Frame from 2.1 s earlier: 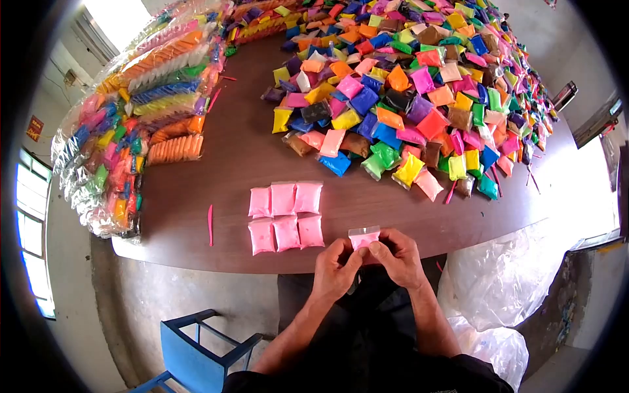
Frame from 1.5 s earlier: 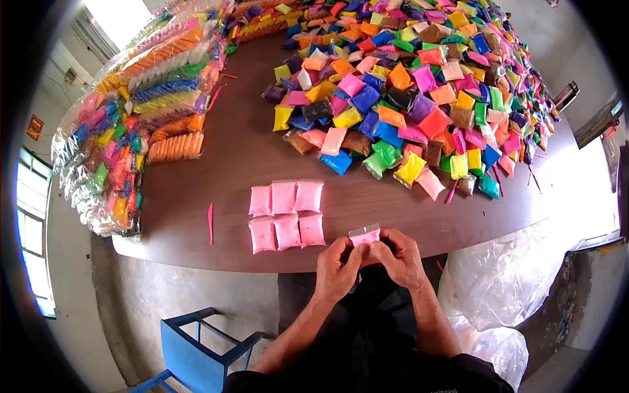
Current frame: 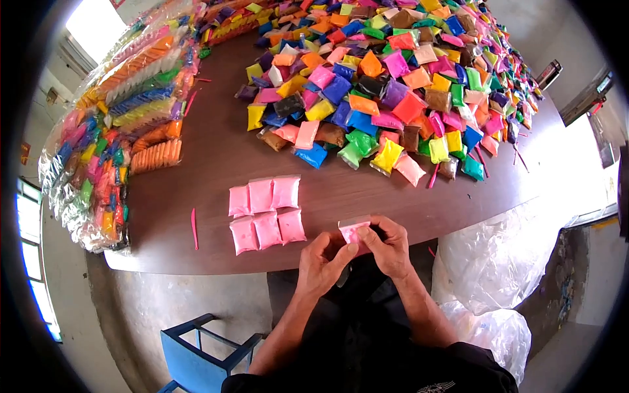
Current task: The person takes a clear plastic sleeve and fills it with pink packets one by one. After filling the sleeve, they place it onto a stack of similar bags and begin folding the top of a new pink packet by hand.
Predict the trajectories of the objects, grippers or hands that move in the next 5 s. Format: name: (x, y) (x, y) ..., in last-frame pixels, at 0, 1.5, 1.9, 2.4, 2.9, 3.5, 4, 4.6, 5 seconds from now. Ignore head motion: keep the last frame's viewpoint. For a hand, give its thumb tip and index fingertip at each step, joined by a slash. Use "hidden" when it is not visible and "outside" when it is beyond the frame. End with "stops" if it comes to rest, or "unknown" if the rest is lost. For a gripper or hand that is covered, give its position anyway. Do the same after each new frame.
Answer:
pink clay packet: (355, 233) (346, 230) (348, 237) (359, 219) (353, 223) (354, 221) (354, 217) stops
left hand: (352, 243)/(349, 241) (346, 239)/(342, 244) (341, 235)/(341, 235) (327, 265)/(319, 250) (198, 249)/(196, 243) (201, 236)/(191, 231) stops
right hand: (360, 230)/(355, 226) (354, 239)/(352, 225) (352, 242)/(351, 228) (362, 219)/(370, 205) (348, 244)/(355, 211) (344, 249)/(357, 208) (348, 252)/(359, 213) (350, 244)/(356, 209) (352, 238)/(354, 208)

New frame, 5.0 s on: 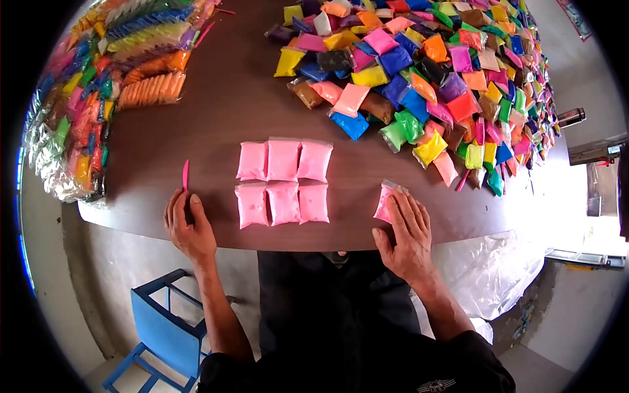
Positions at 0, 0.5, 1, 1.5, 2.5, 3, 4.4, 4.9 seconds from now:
pink clay packet: (388, 201) (352, 208) (309, 201) (304, 203) hidden hidden hidden hidden
left hand: (192, 198)/(186, 193) (193, 198)/(186, 191) (193, 198)/(186, 193) (192, 198)/(185, 192) (382, 211)/(370, 181) (485, 254)/(485, 241) (480, 258)/(489, 253) (474, 254)/(471, 245)
right hand: (379, 228)/(391, 198) (354, 223)/(355, 204) (314, 217)/(308, 203) (311, 230)/(304, 209) (529, 319)/(525, 320) (452, 345)/(446, 347) (461, 361)/(459, 361) (501, 382)/(502, 381)

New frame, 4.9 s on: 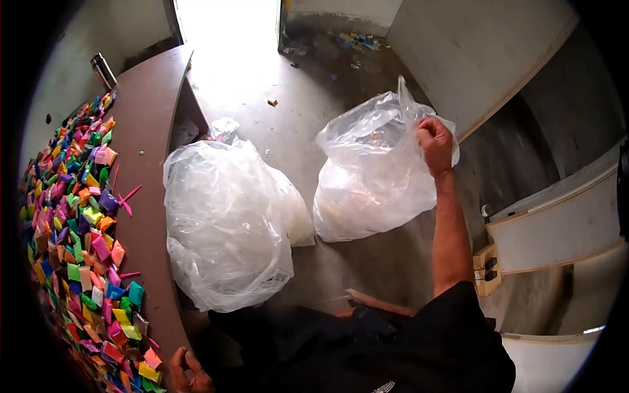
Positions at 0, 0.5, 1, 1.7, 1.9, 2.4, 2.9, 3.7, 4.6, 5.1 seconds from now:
clear plastic sleeve: (411, 123) (247, 148) (169, 365) (183, 381) (194, 389) (202, 392) (198, 388) (204, 389) (206, 376) outside
left hand: (189, 352)/(185, 350) (181, 353)/(172, 333) (178, 389)/(180, 386) outside outside outside outside outside outside outside
right hand: (420, 128)/(417, 127) (268, 164)/(254, 153) (182, 348)/(178, 351) (193, 382)/(191, 382) outside outside (199, 384)/(198, 380) (192, 363)/(187, 362) (197, 365)/(190, 364) (217, 385)/(212, 388)

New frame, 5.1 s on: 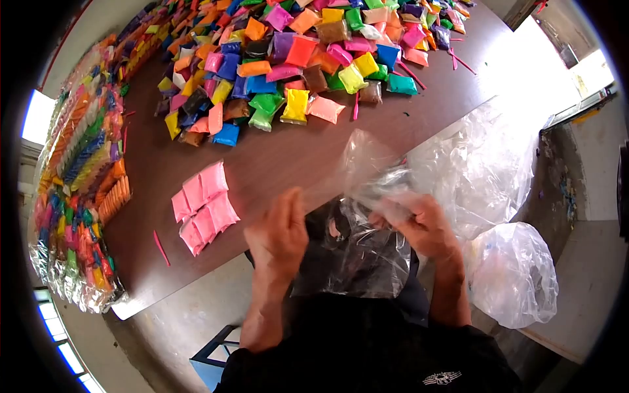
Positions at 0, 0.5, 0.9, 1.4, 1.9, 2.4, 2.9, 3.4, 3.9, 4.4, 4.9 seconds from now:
clear plastic sleeve: (356, 216) (346, 203) (318, 178) (316, 166) (320, 162) (324, 161) (328, 157) (330, 155) (335, 159) (331, 163) (336, 157)
left hand: (300, 202)/(297, 193) (280, 185)/(283, 187) (253, 169)/(266, 175) (259, 174)/(251, 169) (293, 193)/(289, 173) (295, 183)/(280, 167) (299, 186)/(294, 173) (313, 179)/(314, 172) (284, 221)/(281, 220) (250, 287)/(248, 285) (256, 278)/(258, 276)
right hand: (389, 213)/(377, 207) (391, 207)/(381, 204) (377, 177)/(395, 147) (358, 186)/(354, 158) (355, 171)/(348, 148) (338, 191)/(327, 177) (328, 199)/(323, 183) (329, 198)/(322, 182) (330, 198)/(325, 183) (331, 196)/(330, 181) (349, 172)/(344, 153)

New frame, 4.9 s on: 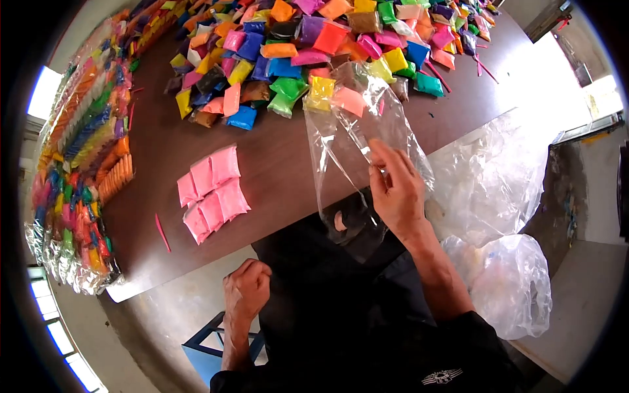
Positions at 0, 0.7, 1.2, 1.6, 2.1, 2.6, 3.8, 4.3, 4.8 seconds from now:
pink clay packet: (232, 199) (232, 199) (232, 199) (232, 199) (232, 199) (232, 199) (281, 161) (349, 151) (365, 157)
clear plastic sleeve: (362, 152) (329, 148) (322, 143) (298, 121) (314, 120) (303, 118) (299, 120) stops
left hand: (263, 271)/(264, 269) (348, 214)/(350, 194) (366, 219)/(373, 212) (345, 166)/(344, 140) (324, 137)/(310, 115) (297, 158)/(301, 147) (267, 173)/(259, 167) (338, 162)/(329, 156) (348, 174)/(356, 152)
right hand: (373, 169)/(371, 148) (367, 161)/(363, 149) (377, 144)/(371, 135) (338, 157)/(324, 144) (365, 146)/(368, 121) (369, 139)/(368, 124) (371, 133)/(364, 121) (373, 136)/(368, 122) (378, 131)/(369, 120)

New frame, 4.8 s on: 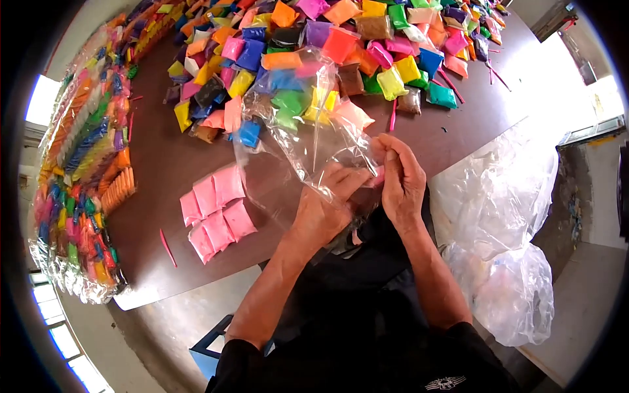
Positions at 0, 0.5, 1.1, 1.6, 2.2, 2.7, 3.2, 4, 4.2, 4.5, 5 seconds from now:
pink clay packet: (240, 220) (240, 220) (247, 223) (254, 237) (362, 172) stops
pink clay packet: (219, 231) (219, 231) (219, 231) (219, 231) (219, 231) (219, 231) (219, 231) (187, 254) (192, 257) (184, 266) (338, 157)
left hand: (357, 196)/(367, 174) (355, 198)/(364, 179) (245, 226)/(236, 210) (260, 241)/(245, 227) (358, 180)/(356, 167) (352, 186)/(360, 169) (261, 223)/(249, 216) (180, 256)/(172, 251) (187, 257)/(179, 250) (180, 269)/(171, 264) (329, 173)/(320, 166)
right hand: (390, 152)/(380, 139) (388, 149)/(382, 140) (386, 148)/(381, 138) (385, 150)/(381, 139) (385, 149)/(382, 139) (382, 150)/(378, 138) stops

